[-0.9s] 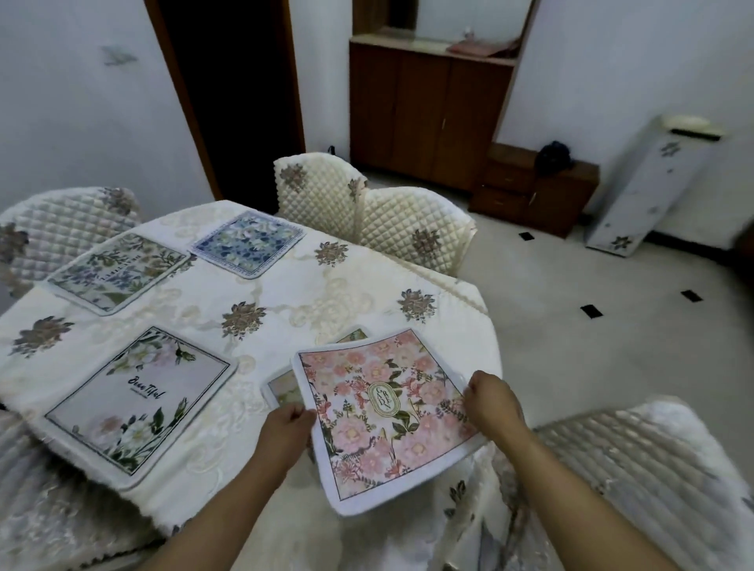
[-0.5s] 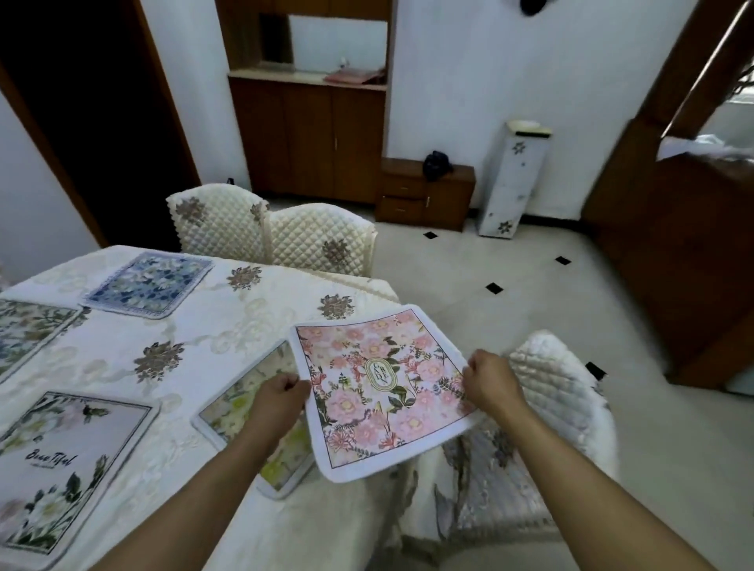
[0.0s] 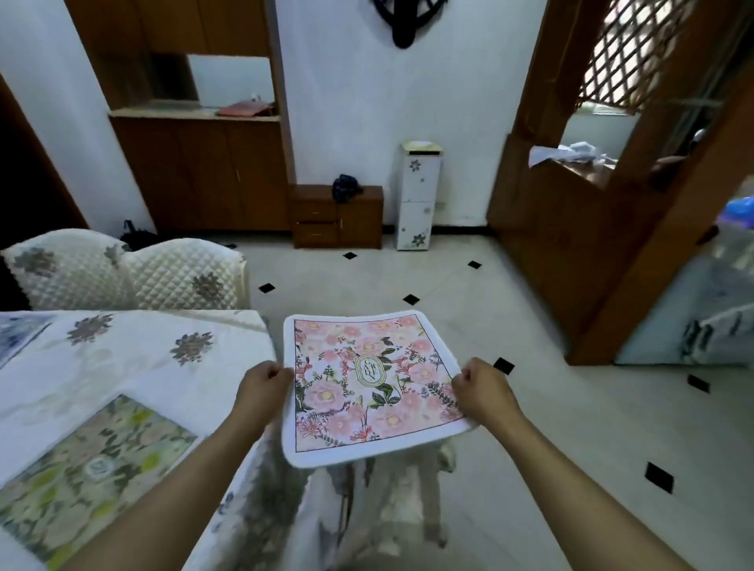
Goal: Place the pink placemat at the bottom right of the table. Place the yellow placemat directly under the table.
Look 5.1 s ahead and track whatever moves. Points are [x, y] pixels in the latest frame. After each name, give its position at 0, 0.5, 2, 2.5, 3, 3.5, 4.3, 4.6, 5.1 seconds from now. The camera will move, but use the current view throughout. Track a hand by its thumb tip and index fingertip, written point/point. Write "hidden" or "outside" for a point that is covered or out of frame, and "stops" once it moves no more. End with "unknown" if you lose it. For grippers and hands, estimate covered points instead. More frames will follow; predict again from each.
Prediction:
pink floral placemat: [371, 377] [494, 337] [339, 235] [258, 237] [172, 291] [154, 358] [163, 375] [139, 391] [139, 391]
left hand: [287, 373]/[284, 387] [440, 315]/[439, 326] [321, 230]/[327, 231] [249, 227]/[256, 229] [207, 268]/[214, 263] [188, 318]/[193, 318] [190, 320]/[197, 330] [219, 302]/[226, 307] [346, 258]/[355, 265]
right hand: [462, 377]/[466, 384] [588, 347]/[593, 354] [377, 204]/[382, 205] [287, 197]/[291, 197] [168, 225]/[174, 221] [108, 295]/[115, 291] [113, 315]/[108, 319] [133, 300]/[126, 305] [268, 261]/[258, 265]

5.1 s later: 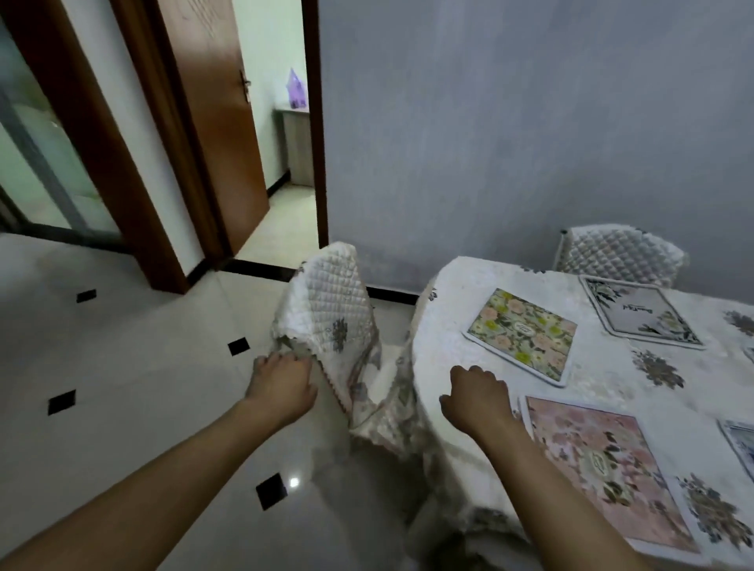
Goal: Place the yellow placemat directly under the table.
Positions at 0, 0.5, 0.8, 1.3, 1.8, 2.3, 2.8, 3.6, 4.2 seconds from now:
yellow-green floral placemat: [523, 331] [523, 331] [523, 331] [523, 331] [523, 331] [523, 331] [521, 332] [477, 323] [466, 331]
left hand: [315, 383]/[305, 371] [240, 310]/[235, 300] [210, 267]/[204, 262] [269, 211]/[273, 206] [386, 226]/[391, 225] [469, 266]/[474, 263] [510, 284]/[503, 283] [451, 280]/[446, 272] [440, 288]/[440, 282]
right hand: [445, 393]/[458, 386] [342, 310]/[349, 310] [303, 257]/[312, 257] [328, 235]/[337, 239] [420, 282]/[417, 279] [465, 325]/[458, 328] [484, 335]/[474, 332] [448, 342]/[439, 338] [439, 344]/[434, 350]

